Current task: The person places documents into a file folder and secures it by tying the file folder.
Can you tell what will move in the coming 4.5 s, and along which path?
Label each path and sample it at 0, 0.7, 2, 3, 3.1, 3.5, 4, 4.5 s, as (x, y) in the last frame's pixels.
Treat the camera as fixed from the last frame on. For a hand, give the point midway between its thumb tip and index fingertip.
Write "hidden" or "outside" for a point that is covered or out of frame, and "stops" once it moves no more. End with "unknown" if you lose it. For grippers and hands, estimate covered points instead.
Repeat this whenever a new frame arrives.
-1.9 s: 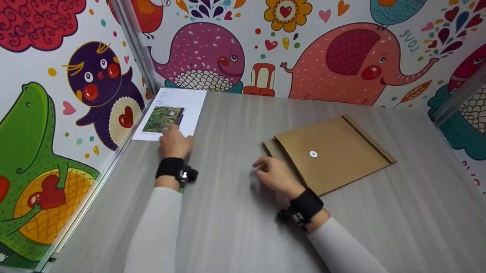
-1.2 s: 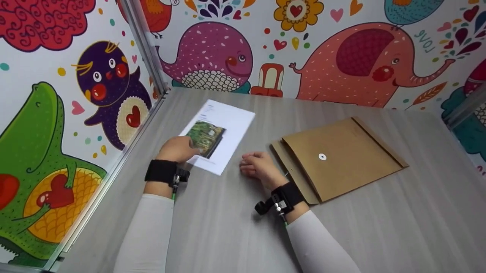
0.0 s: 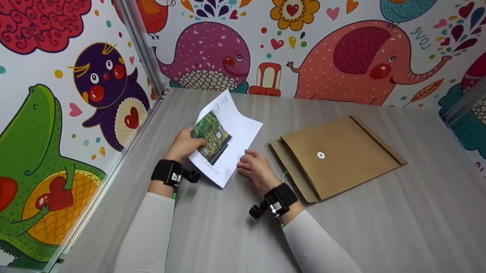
white printed document with green photo: (226, 138) (247, 121) (265, 200) (240, 131) (237, 128) (240, 127) (247, 130) (261, 144)
brown string-tie file folder: (339, 158) (339, 158) (339, 158) (339, 158) (339, 158) (341, 158) (351, 147) (357, 145)
left hand: (201, 137) (223, 132) (242, 154) (205, 131) (204, 132) (207, 132) (213, 129) (224, 136)
right hand: (243, 158) (258, 142) (285, 180) (314, 163) (311, 168) (313, 171) (329, 151) (333, 146)

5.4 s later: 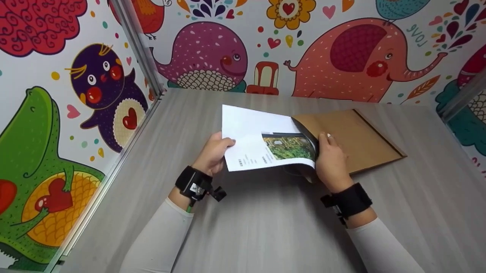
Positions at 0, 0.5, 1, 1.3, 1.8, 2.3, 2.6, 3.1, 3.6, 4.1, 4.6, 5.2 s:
white printed document with green photo: (270, 140) (266, 138) (263, 138) (271, 140) (285, 152) (293, 154) (294, 152) (290, 152) (288, 154) (283, 155) hidden hidden
brown string-tie file folder: (346, 143) (345, 144) (345, 144) (344, 144) (338, 146) (334, 147) (335, 146) (335, 150) (333, 151) (322, 154) (334, 150) (333, 150)
left hand: (236, 140) (230, 137) (226, 138) (235, 141) (267, 149) (284, 149) (283, 153) (277, 154) (276, 158) (279, 157) (268, 157) (267, 157)
right hand: (320, 147) (323, 145) (325, 145) (324, 145) (315, 148) (313, 149) (318, 149) (308, 153) (302, 158) (294, 160) (303, 161) (301, 172)

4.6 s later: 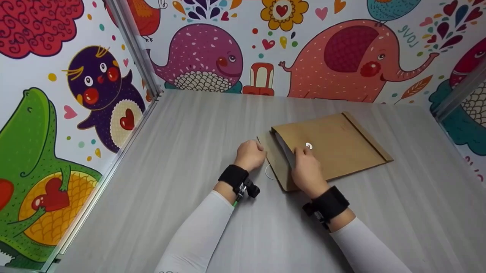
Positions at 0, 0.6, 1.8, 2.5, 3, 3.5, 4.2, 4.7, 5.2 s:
brown string-tie file folder: (327, 149) (326, 149) (331, 172) (334, 175) (334, 176) stops
left hand: (262, 157) (262, 157) (264, 155) (284, 162) (285, 167) (283, 176) (278, 162) (273, 176) (275, 175)
right hand: (297, 161) (295, 171) (284, 177) (299, 162) (288, 161) (291, 167) stops

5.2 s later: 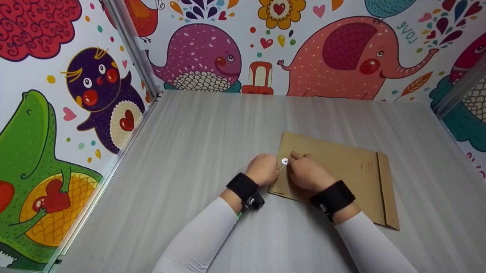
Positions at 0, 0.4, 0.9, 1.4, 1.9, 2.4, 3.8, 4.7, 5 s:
left hand: (274, 174) (276, 169) (267, 173) (254, 165) (268, 166) (287, 190) (274, 168) (272, 169) (277, 176)
right hand: (290, 168) (290, 169) (291, 170) (288, 168) (289, 169) (288, 171) (286, 170) (292, 168) (303, 162)

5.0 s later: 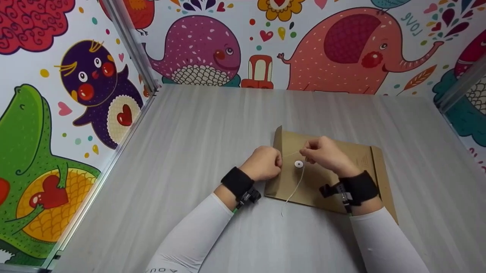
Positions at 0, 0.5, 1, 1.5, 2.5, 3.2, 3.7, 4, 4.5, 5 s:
brown string-tie file folder: (332, 175) (337, 176) (340, 175) (332, 168) (331, 167) (343, 181) (350, 193) (355, 203) (357, 209) (356, 209)
left hand: (277, 172) (284, 178) (288, 179) (285, 180) (280, 186) (283, 194) (286, 204) (289, 211) (292, 214) (292, 214)
right hand: (303, 158) (314, 158) (322, 164) (321, 161) (319, 175) (332, 170) unknown

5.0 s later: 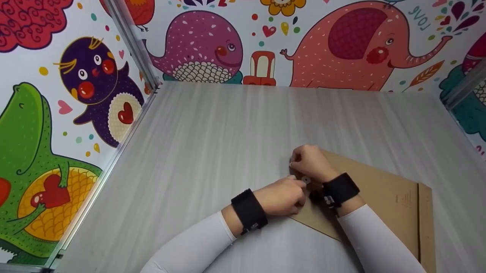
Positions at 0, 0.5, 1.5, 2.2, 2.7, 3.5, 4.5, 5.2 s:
left hand: (296, 213) (295, 211) (295, 196) (292, 172) (294, 175) (274, 161) (292, 191) (310, 193)
right hand: (293, 168) (317, 153) (314, 164) (311, 164) (311, 163) (309, 162) (310, 158) (310, 158)

